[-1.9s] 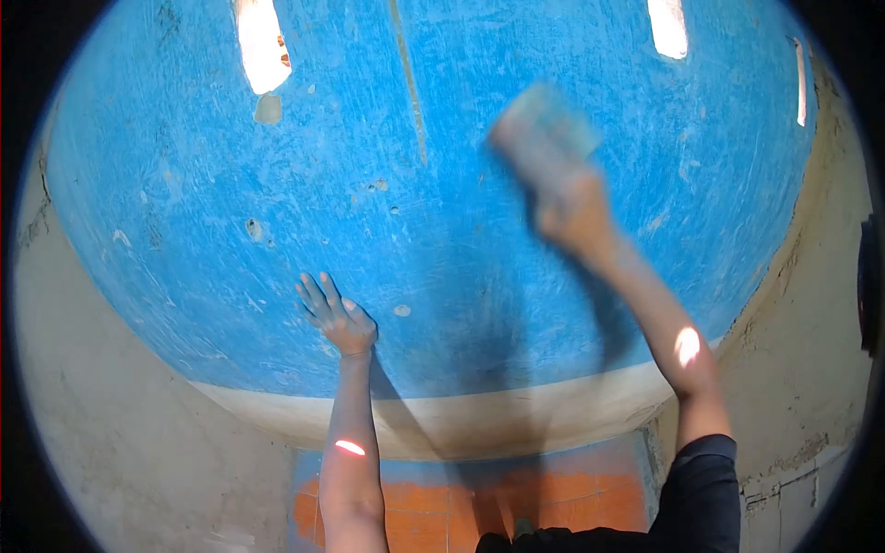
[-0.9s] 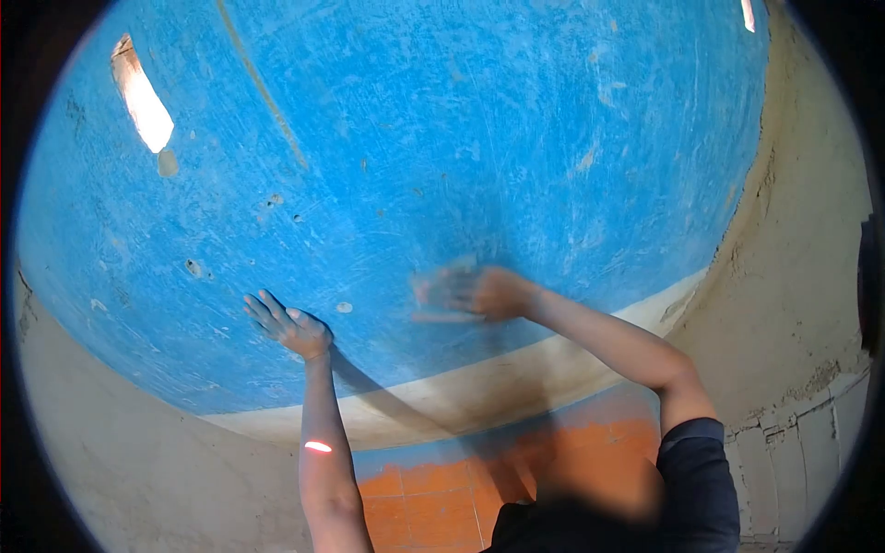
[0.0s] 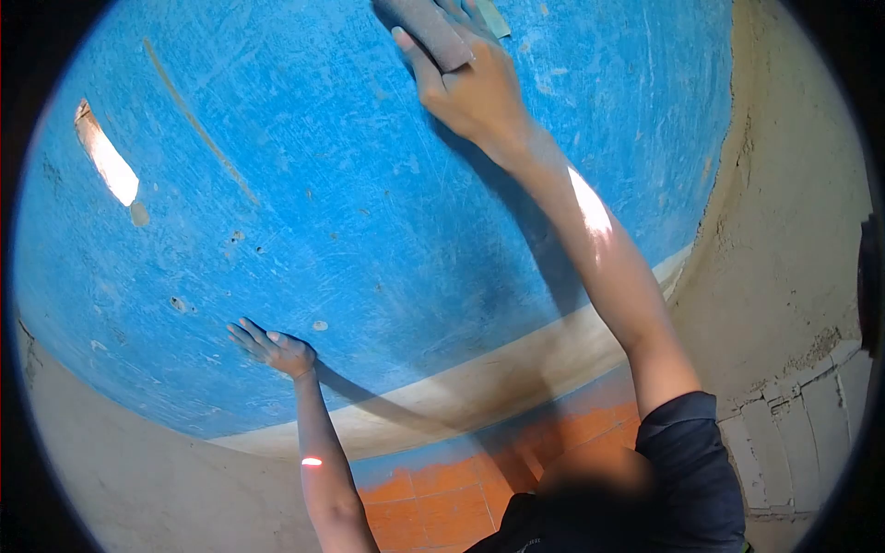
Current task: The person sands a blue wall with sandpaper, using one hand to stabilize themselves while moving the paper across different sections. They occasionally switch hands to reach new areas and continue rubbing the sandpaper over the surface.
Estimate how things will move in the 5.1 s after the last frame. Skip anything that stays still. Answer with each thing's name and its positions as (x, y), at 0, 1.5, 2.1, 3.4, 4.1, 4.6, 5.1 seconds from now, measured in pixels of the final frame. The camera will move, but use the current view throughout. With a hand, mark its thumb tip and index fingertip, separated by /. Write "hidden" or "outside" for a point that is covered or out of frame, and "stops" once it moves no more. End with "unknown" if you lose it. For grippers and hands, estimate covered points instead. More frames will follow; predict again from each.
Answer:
folded sandpaper sheet: (445, 25) (491, 213) (456, 162) (296, 11) (128, 29) hidden hidden
left hand: (272, 331)/(240, 317) (315, 332)/(239, 323) (317, 332)/(241, 322) (317, 333)/(244, 322) stops
right hand: (427, 54)/(392, 6) (474, 251)/(455, 219) (435, 184)/(423, 144) (283, 36)/(262, 4) (147, 52)/(112, 58) unknown

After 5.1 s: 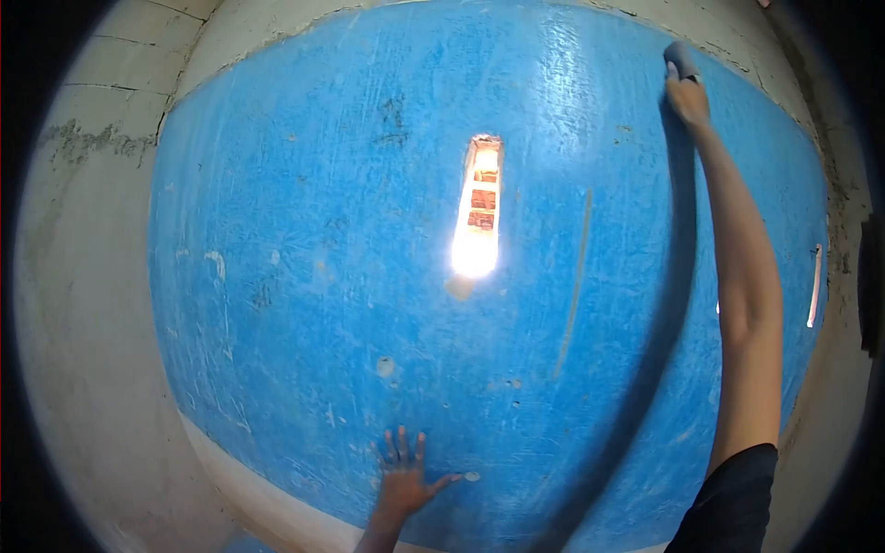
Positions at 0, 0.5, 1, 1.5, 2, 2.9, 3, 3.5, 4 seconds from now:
folded sandpaper sheet: (682, 61) (518, 51) (395, 112) (526, 32) (510, 88) (677, 200) (710, 164) (777, 169) (793, 223)
left hand: (453, 482)/(414, 434) (455, 482)/(418, 436) (457, 482)/(420, 439) (454, 481)/(417, 439) (454, 479)/(419, 437) (490, 485)/(476, 454) (521, 487)/(521, 456) (600, 444)/(597, 414) (613, 440)/(602, 413)
right hand: (663, 60)/(672, 76) (525, 73)/(508, 47) (414, 132)/(357, 115) (518, 53)/(516, 39) (510, 106)/(489, 87) (669, 226)/(661, 189) (703, 180)/(698, 150) (775, 176)/(774, 167) (788, 234)/(785, 220)

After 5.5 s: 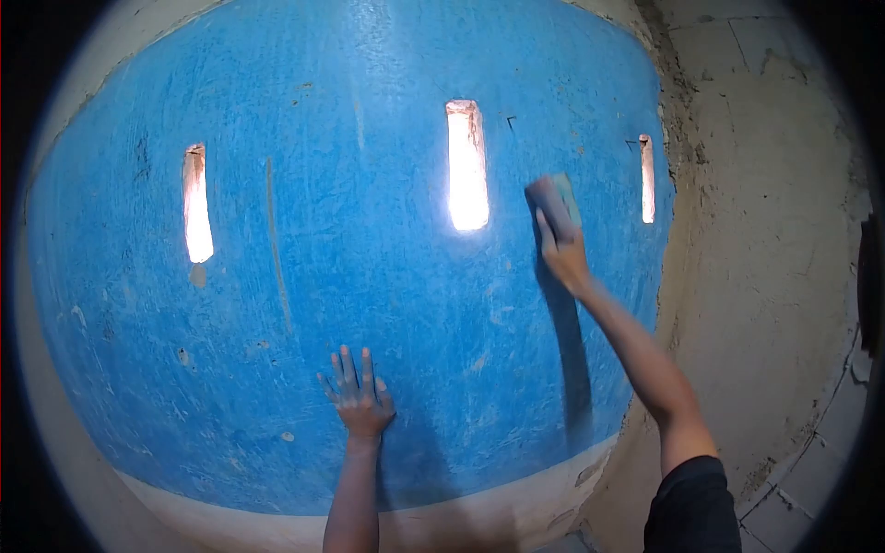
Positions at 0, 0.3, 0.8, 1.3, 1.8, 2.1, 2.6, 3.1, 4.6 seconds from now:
folded sandpaper sheet: (556, 203) (547, 105) (531, 164) (509, 146) (540, 207) (560, 175) (621, 208) (629, 271) (614, 136)
left hand: (374, 380)/(361, 350) (375, 381)/(362, 350) (376, 379)/(363, 348) (374, 379)/(362, 349) (375, 383)/(365, 352) (375, 383)/(365, 351) (376, 380)/(362, 350) (527, 306)/(525, 272) (614, 155)/(631, 140)
right hand: (545, 213)/(548, 187) (533, 116)/(537, 114) (518, 178)/(515, 162) (498, 169)/(496, 140) (526, 223)/(529, 195) (545, 185)/(549, 157) (607, 209)/(611, 183) (616, 284)/(616, 261) (603, 385)/(625, 373)

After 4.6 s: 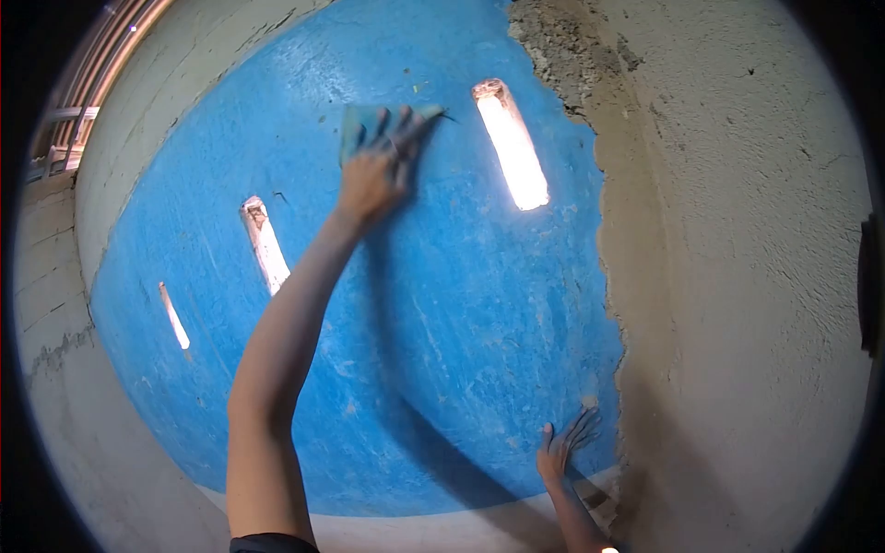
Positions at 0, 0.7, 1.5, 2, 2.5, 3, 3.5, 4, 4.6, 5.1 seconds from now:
folded sandpaper sheet: (384, 133) (361, 125) (381, 149) (376, 118) (387, 145) (397, 168) (394, 179) (394, 176) (383, 137) (343, 134)
left hand: (407, 152)/(422, 116) (386, 135)/(389, 98) (409, 153)/(404, 118) (406, 115)/(399, 90) (421, 137)/(415, 103) (433, 160)/(426, 126) (431, 179)/(422, 144) (431, 171)/(424, 136) (415, 134)/(412, 102) (373, 128)/(367, 94)
right hand: (547, 425)/(586, 409) (572, 328)/(584, 298) (574, 331)/(583, 302) (572, 334)/(582, 304) (572, 334)/(581, 304) (538, 361)/(535, 332) stops

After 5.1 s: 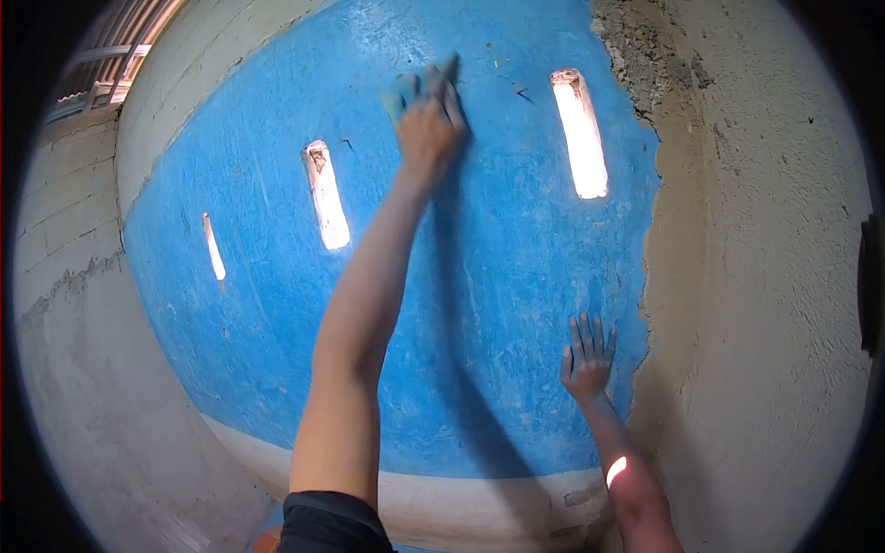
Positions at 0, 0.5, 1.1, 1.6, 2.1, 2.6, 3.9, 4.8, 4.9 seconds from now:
folded sandpaper sheet: (420, 93) (448, 135) (477, 129) (509, 189) (522, 190) (521, 162) (458, 113) (451, 34) (493, 55)
left hand: (451, 91)/(450, 59) (479, 144)/(487, 110) (500, 148)/(511, 114) (509, 221)/(544, 193) (516, 217)/(543, 194) (527, 193)/(552, 166) (466, 129)/(477, 102) (499, 36)/(493, 31) (507, 62)/(499, 50)

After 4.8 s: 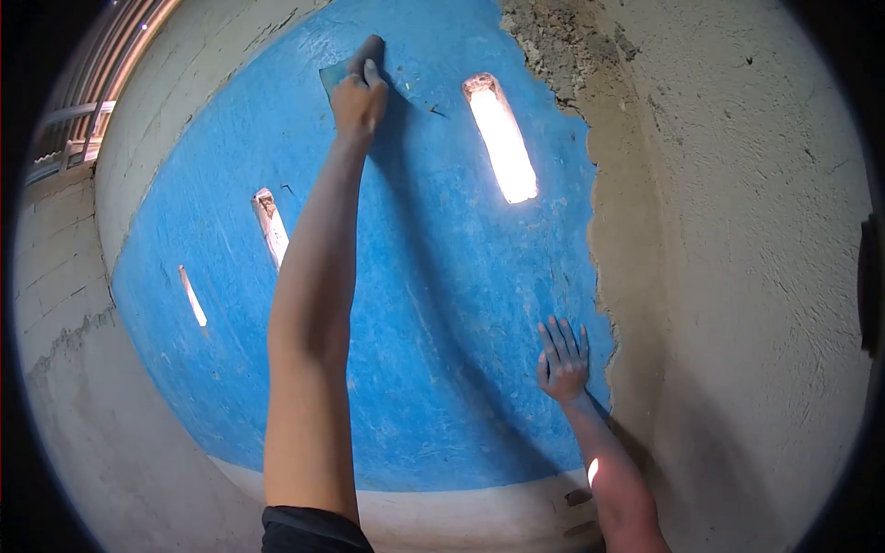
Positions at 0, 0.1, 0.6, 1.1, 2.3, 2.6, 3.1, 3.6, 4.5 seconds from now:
folded sandpaper sheet: (353, 69) (399, 79) (363, 112) (296, 133) (411, 215) (392, 187) (451, 255) (354, 161) (429, 203)
left hand: (396, 61)/(394, 55) (412, 84)/(407, 72) (374, 122)/(376, 98) (320, 128)/(315, 105) (404, 238)/(438, 213) (402, 224)/(422, 186) (435, 272)/(476, 250) (371, 183)/(372, 147) (427, 218)/(445, 189)

